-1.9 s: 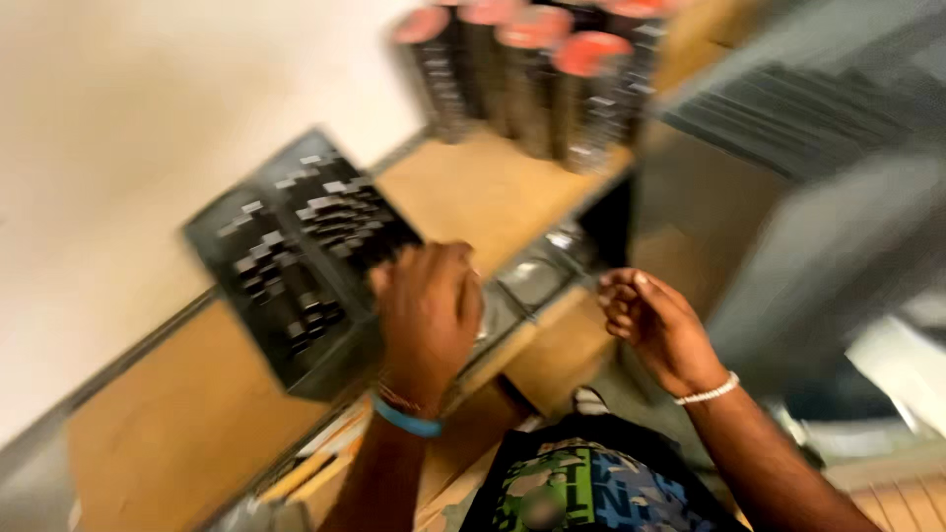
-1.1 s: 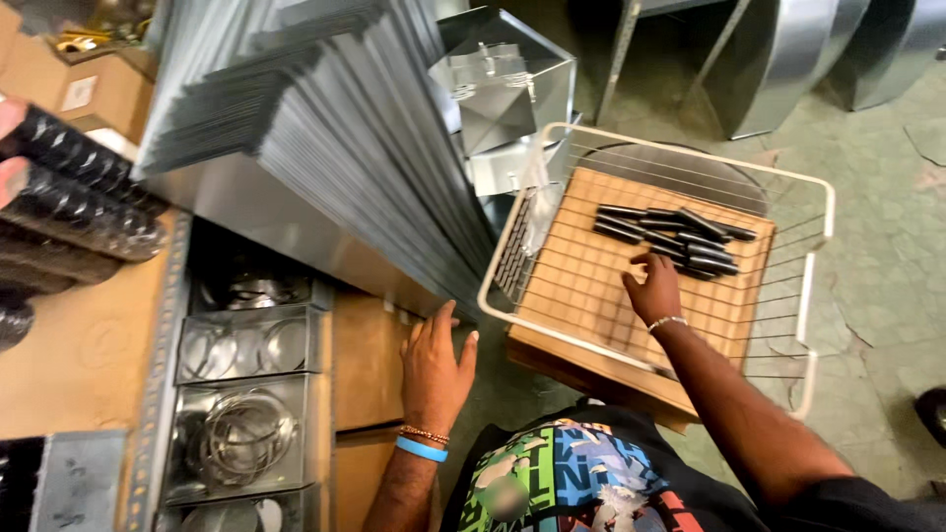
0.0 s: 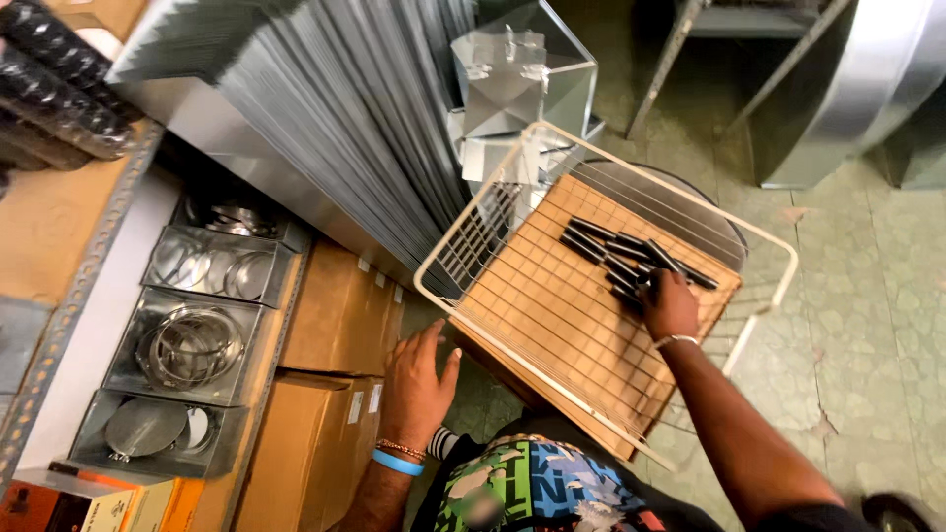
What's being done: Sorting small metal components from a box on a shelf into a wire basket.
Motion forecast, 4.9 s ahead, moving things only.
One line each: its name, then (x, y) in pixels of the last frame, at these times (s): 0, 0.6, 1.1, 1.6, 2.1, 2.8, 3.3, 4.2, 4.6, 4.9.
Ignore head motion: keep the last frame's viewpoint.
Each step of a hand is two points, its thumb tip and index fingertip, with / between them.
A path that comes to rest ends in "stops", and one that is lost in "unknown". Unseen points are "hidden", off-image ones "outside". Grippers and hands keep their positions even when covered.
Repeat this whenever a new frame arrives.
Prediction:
black threaded pipe nipple: (647, 293) (331, 346) (82, 413) outside outside hidden hidden hidden hidden hidden
black threaded pipe nipple: (581, 248) (581, 248) (581, 248) (581, 248) (581, 248) (581, 248) (581, 248) (497, 309) (291, 336) (131, 353)
left hand: (455, 350)/(443, 323) (337, 398)/(320, 357) (110, 437)/(65, 421) outside outside (234, 316)/(219, 290) (417, 319)/(412, 289) (467, 377)/(442, 315) (321, 374)/(288, 326) (154, 373)/(105, 350)
right hand: (642, 287)/(652, 277) (372, 318)/(363, 312) (160, 359)/(152, 356) (98, 304)/(94, 313) (98, 282)/(89, 289) (298, 271)/(299, 261) (579, 310)/(591, 294) (510, 327)/(504, 324) (333, 339)/(337, 348) (219, 344)/(213, 356)

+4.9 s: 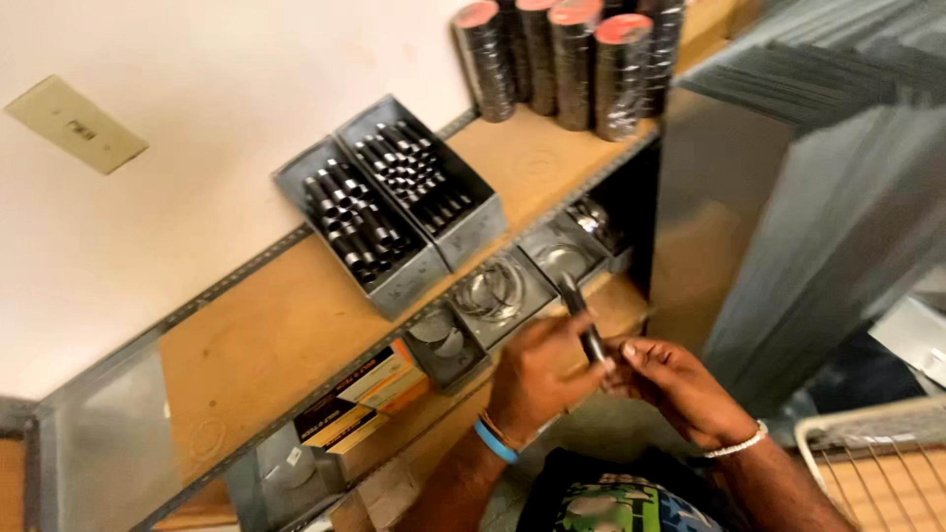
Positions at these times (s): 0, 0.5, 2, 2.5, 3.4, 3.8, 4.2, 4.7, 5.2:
black threaded pipe nipple: (582, 321) (433, 196) hidden hidden hidden hidden hidden hidden hidden
black threaded pipe nipple: outside outside outside outside (813, 450) (620, 355) (448, 190) (422, 191) hidden
left hand: (605, 358)/(593, 316) (456, 221)/(439, 184) (728, 378)/(734, 354) (815, 484)/(817, 458) (813, 515)/(824, 438) (641, 398)/(630, 347) (477, 232)/(452, 189) (444, 222)/(432, 207) (443, 170)/(428, 154)
right hand: (625, 354)/(594, 350) (580, 243)/(565, 245) (829, 401)/(837, 386) outside (786, 459)/(770, 448) (634, 370)/(615, 373) (583, 275)/(566, 277) (564, 177)/(550, 187) (568, 171)/(556, 180)

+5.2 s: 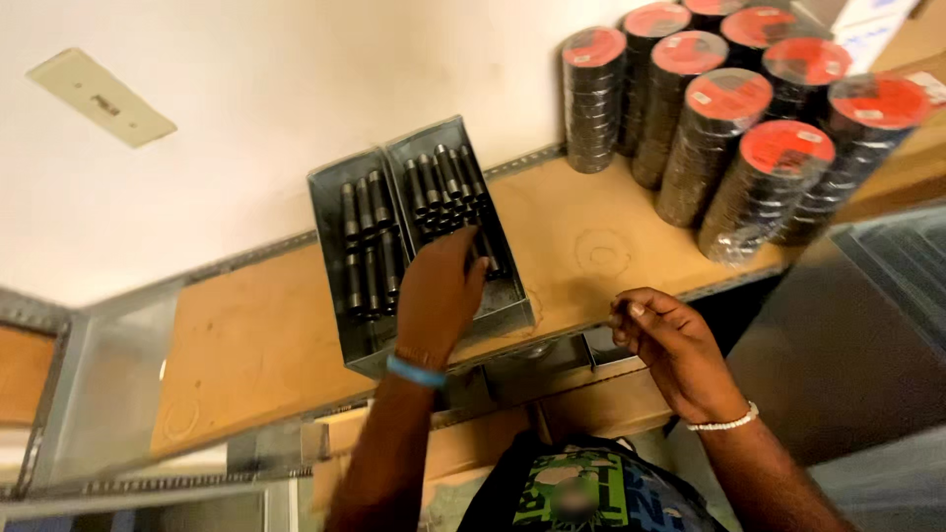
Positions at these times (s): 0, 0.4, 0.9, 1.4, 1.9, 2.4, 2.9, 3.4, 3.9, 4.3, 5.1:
black threaded pipe nipple: outside outside outside outside outside outside (434, 530) (375, 262) (374, 263) hidden hidden
left hand: (479, 261)/(471, 231) (560, 403)/(562, 353) outside outside outside outside (496, 526)/(474, 469) (399, 300)/(391, 255) (394, 288)/(374, 252) (550, 420)/(549, 365) outside
right hand: (635, 307)/(616, 305) (809, 458)/(694, 383) outside outside outside outside (546, 488)/(507, 463) (580, 355)/(552, 349) (576, 325)/(551, 321) (687, 390)/(599, 378) outside

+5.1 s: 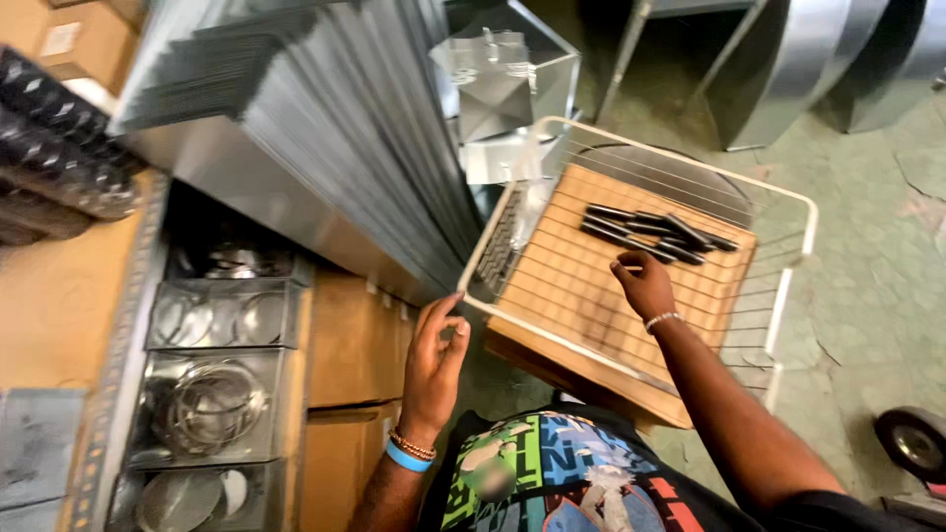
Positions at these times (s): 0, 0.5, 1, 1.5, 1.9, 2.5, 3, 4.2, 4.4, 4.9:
black threaded pipe nipple: (646, 250) (647, 249) (580, 267) (345, 406) (50, 473) outside hidden hidden hidden hidden
black threaded pipe nipple: (680, 253) (680, 253) (680, 253) (680, 253) (680, 253) (680, 253) (680, 253) (680, 253) (665, 253) (610, 241)
left hand: (460, 321)/(462, 291) (554, 326)/(541, 301) (545, 359)/(495, 308) (380, 439)/(330, 395) (140, 458)/(25, 448) (25, 449)/outside outside (472, 316)/(455, 289) (492, 316)/(474, 290) (450, 327)/(417, 307)
right hand: (607, 266)/(618, 256) (633, 251)/(645, 246) (579, 270)/(577, 258) (362, 393)/(354, 400) (226, 380)/(232, 398) (107, 295)/(107, 313) (112, 279)/(111, 294) (617, 256)/(631, 243) (650, 268)/(672, 250) (602, 251)/(610, 240)

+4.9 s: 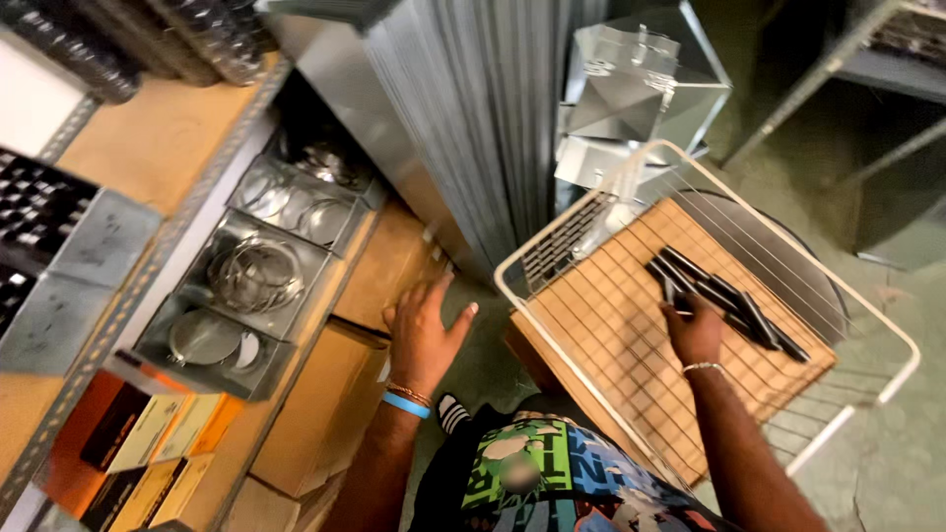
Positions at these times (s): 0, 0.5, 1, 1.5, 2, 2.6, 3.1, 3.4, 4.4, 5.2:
black threaded pipe nipple: (673, 297) (398, 273) (96, 258) outside outside hidden hidden hidden hidden hidden
black threaded pipe nipple: (678, 276) (678, 276) (678, 276) (678, 276) (678, 276) (678, 276) (678, 276) (678, 276) (514, 268) (22, 337)
left hand: (473, 308)/(452, 276) (383, 328)/(352, 274) (244, 287)/(186, 250) (89, 196)/(44, 184) (38, 241)/(39, 230) (243, 225)/(218, 193) (428, 295)/(420, 259) (479, 315)/(472, 280) (479, 355)/(448, 276) (143, 345)/(65, 309)
right hand: (660, 303)/(675, 296) (434, 266)/(432, 264) (247, 267)/(249, 270) (126, 160)/(95, 144) (132, 126)/(111, 119) (344, 147)/(338, 154) (595, 279)/(612, 268) (660, 306)/(681, 292) (523, 295)/(523, 275) (284, 274)/(281, 283)

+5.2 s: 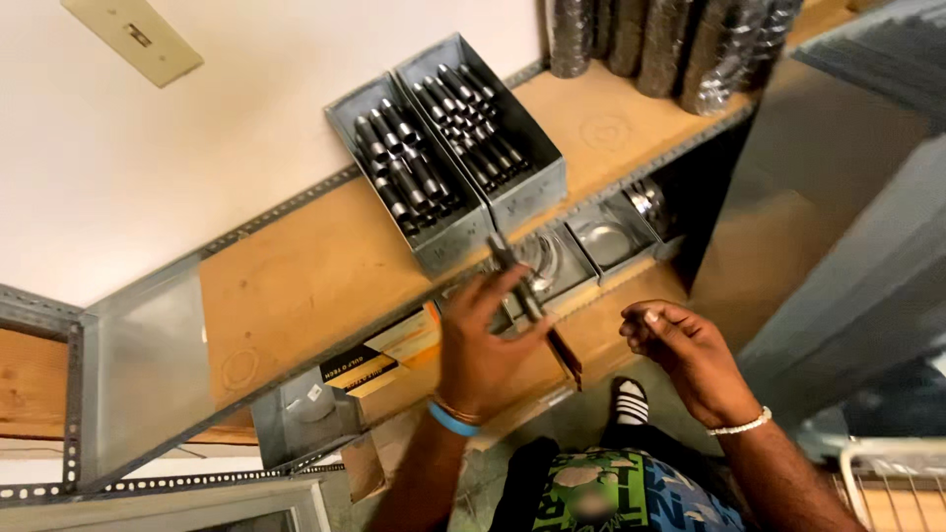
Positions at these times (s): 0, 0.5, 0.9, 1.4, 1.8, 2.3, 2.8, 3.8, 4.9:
black threaded pipe nipple: (516, 278) (489, 139) (496, 138) hidden hidden hidden hidden hidden hidden
black threaded pipe nipple: outside outside outside outside outside outside outside (711, 392) (491, 131)
left hand: (548, 320)/(530, 263) (510, 174)/(492, 135) (512, 180)/(495, 155) (552, 135)/(538, 117) (696, 277)/(694, 241) (819, 442)/(835, 406) (882, 506)/(891, 469) (716, 450)/(728, 383) (508, 177)/(490, 129)
right hand: (649, 314)/(627, 313) (616, 200)/(603, 205) (636, 156)/(622, 164) (680, 139)/(637, 151) (828, 268)/(756, 263) outside outside (703, 403)/(684, 379) (613, 194)/(594, 195)

